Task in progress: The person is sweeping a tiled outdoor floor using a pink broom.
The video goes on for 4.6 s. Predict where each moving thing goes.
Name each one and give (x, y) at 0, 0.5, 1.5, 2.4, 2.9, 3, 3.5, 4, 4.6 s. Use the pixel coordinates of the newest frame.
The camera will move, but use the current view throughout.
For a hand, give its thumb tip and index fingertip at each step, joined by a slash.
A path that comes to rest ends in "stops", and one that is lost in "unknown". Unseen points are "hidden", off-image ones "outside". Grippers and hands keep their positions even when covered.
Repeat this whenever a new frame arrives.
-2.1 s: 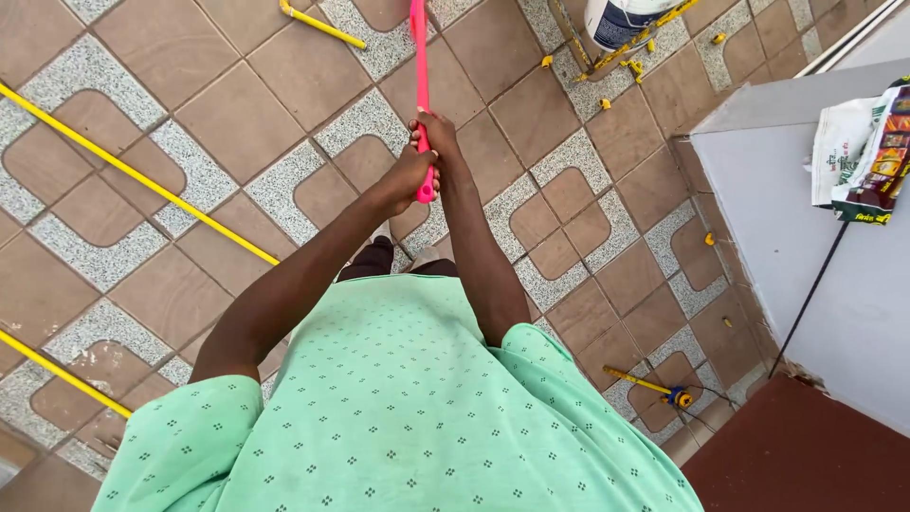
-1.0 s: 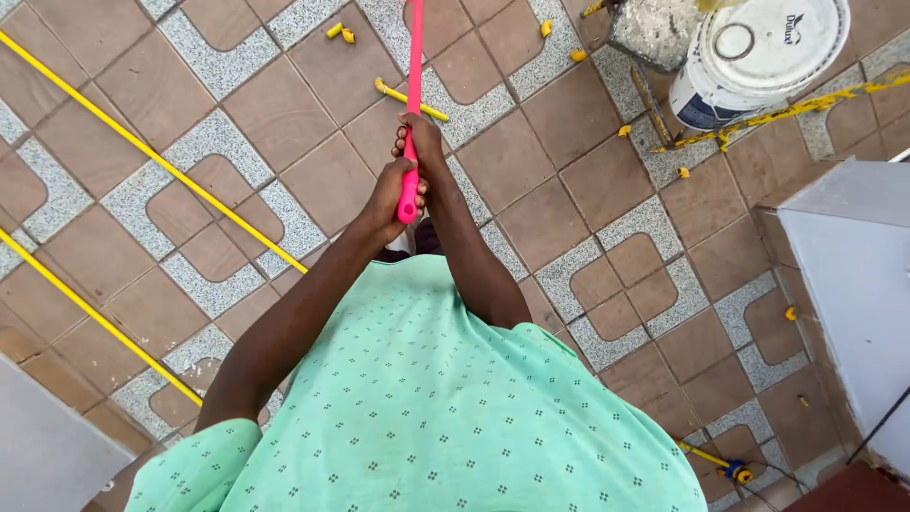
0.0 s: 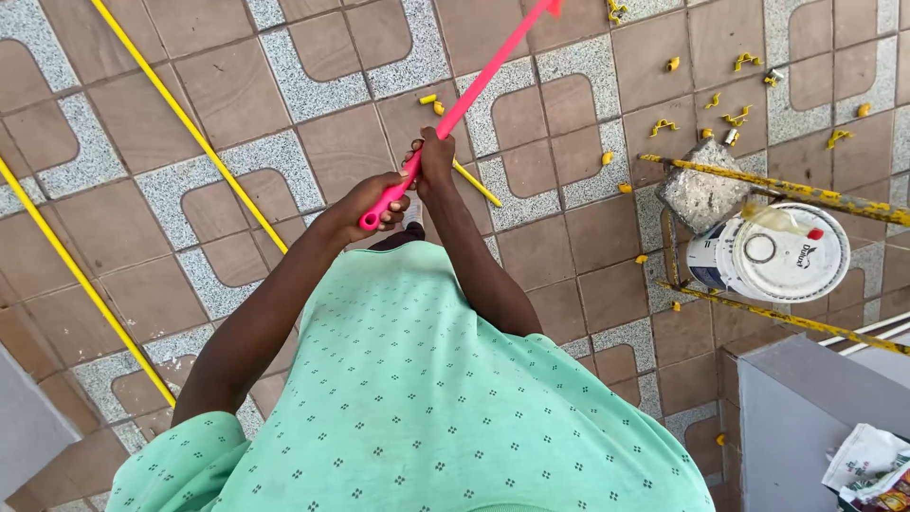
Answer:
pink broom: (466, 100) (380, 74) (457, 86) (422, 59) (366, 78) (371, 75) (512, 90) (515, 29) (618, 87)
left hand: (403, 176)/(407, 188) (408, 160)/(415, 172) (431, 194)/(436, 204) (453, 215)/(449, 218) (403, 167)/(405, 180) (410, 171)/(413, 184) (441, 172)/(442, 196) (493, 103)/(494, 141) (561, 101)/(546, 119)
right hand: (422, 129)/(424, 137) (382, 114)/(384, 127) (431, 133)/(433, 143) (427, 118)/(424, 140) (371, 112)/(377, 129) (378, 100)/(381, 120) (469, 123)/(466, 132) (489, 67)/(481, 81) (576, 91)/(564, 101)

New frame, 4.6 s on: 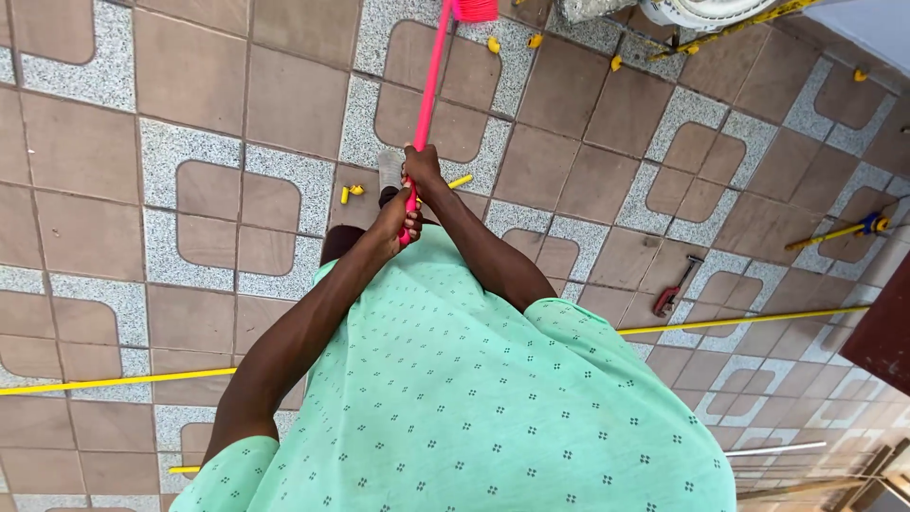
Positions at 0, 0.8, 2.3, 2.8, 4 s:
pink broom: (428, 102) (525, 175) (556, 137) (456, 82) outside
left hand: (410, 182)/(418, 206) (497, 278)/(466, 317) (485, 150)/(481, 169) (401, 114)/(405, 133) (336, 68)/(352, 96)
right hand: (408, 141)/(410, 156) (490, 235)/(485, 238) (506, 130)/(499, 140) (412, 89)/(404, 100) (312, 3)/(308, 2)

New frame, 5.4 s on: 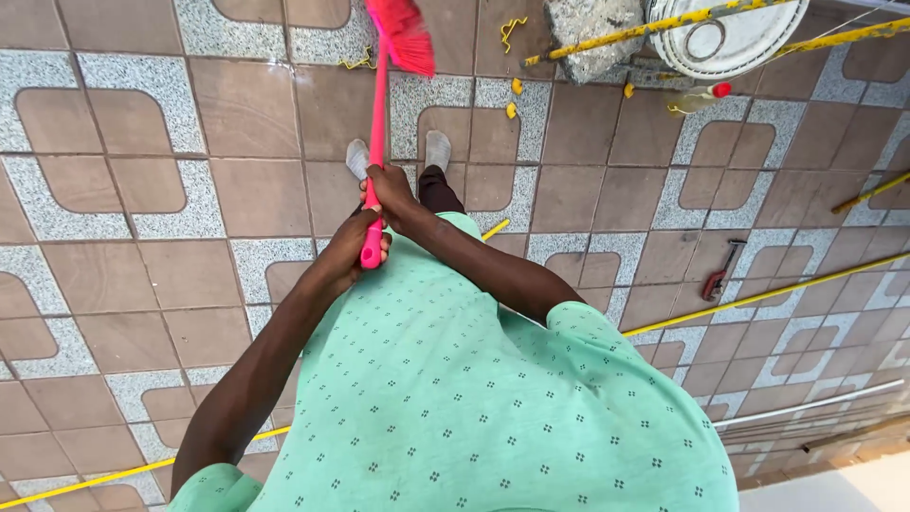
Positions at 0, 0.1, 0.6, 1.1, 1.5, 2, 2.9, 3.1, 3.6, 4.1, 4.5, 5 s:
pink broom: (378, 121) (363, 133) (362, 69) (348, 87) (308, 61) (378, 155) (218, 290) (262, 250) (170, 211) (222, 54) outside outside
left hand: (379, 215)/(389, 233) (375, 235)/(384, 255) (351, 154)/(362, 172) (366, 192)/(379, 210) (343, 139)/(358, 153) (365, 258)/(371, 272) (312, 353)/(327, 352) (331, 335)/(343, 337) (250, 281)/(253, 287) (260, 159)/(266, 169) outside/(236, 18) (131, 13)/(150, 29)
right hand: (373, 175)/(369, 185) (363, 186)/(360, 194) (351, 95)/(353, 106) (347, 132)/(346, 129) (315, 93)/(317, 103) (360, 193)/(369, 188) (259, 316)/(268, 317) (276, 283)/(284, 276) (222, 253)/(233, 255) (225, 83)/(243, 85) outside/(261, 5) outside/(102, 3)

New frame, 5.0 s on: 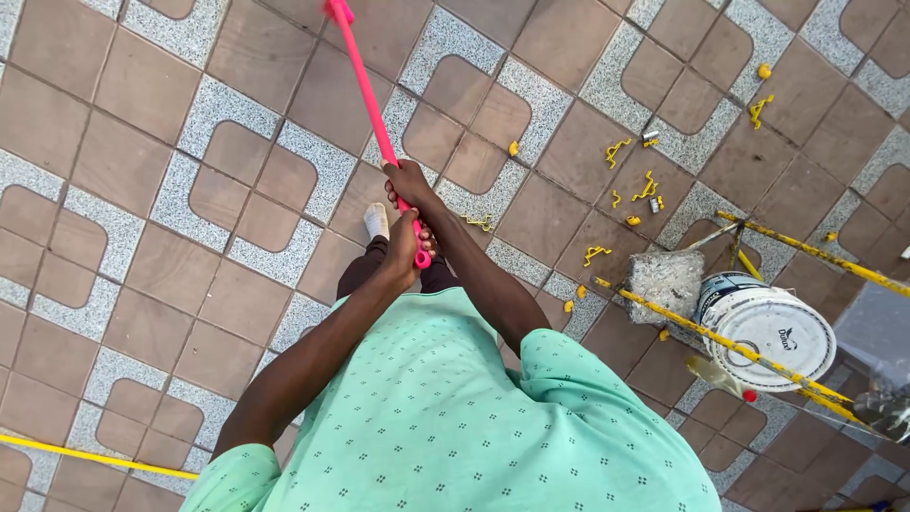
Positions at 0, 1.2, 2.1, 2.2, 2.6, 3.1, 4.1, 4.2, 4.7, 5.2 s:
pink broom: (375, 121) outside outside outside outside outside outside outside outside outside
left hand: (412, 208)/(418, 221) (402, 3)/(406, 24) outside outside outside (166, 49)/(181, 54) outside outside outside outside/(315, 5)
right hand: (381, 162)/(385, 175) outside outside outside outside outside outside outside outside outside

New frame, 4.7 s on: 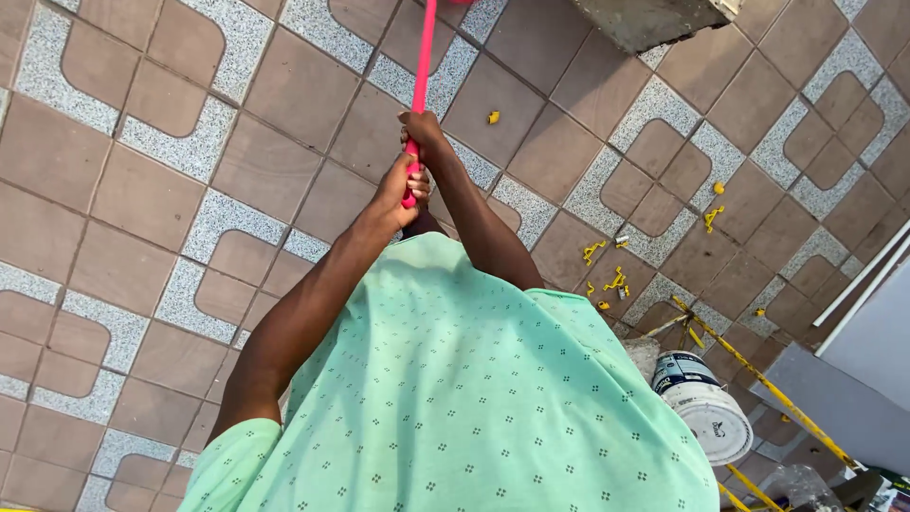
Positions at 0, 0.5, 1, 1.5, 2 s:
pink broom: (421, 85) (379, 205) (251, 278) (297, 311) (181, 299)
left hand: (415, 156)/(416, 167) (364, 290)/(370, 305) (260, 351)/(272, 362) (239, 404)/(253, 417) (241, 391)/(253, 397)
right hand: (398, 114)/(403, 126) (365, 227)/(370, 241) (260, 286)/(269, 298) (284, 323)/(284, 336) (199, 324)/(208, 339)

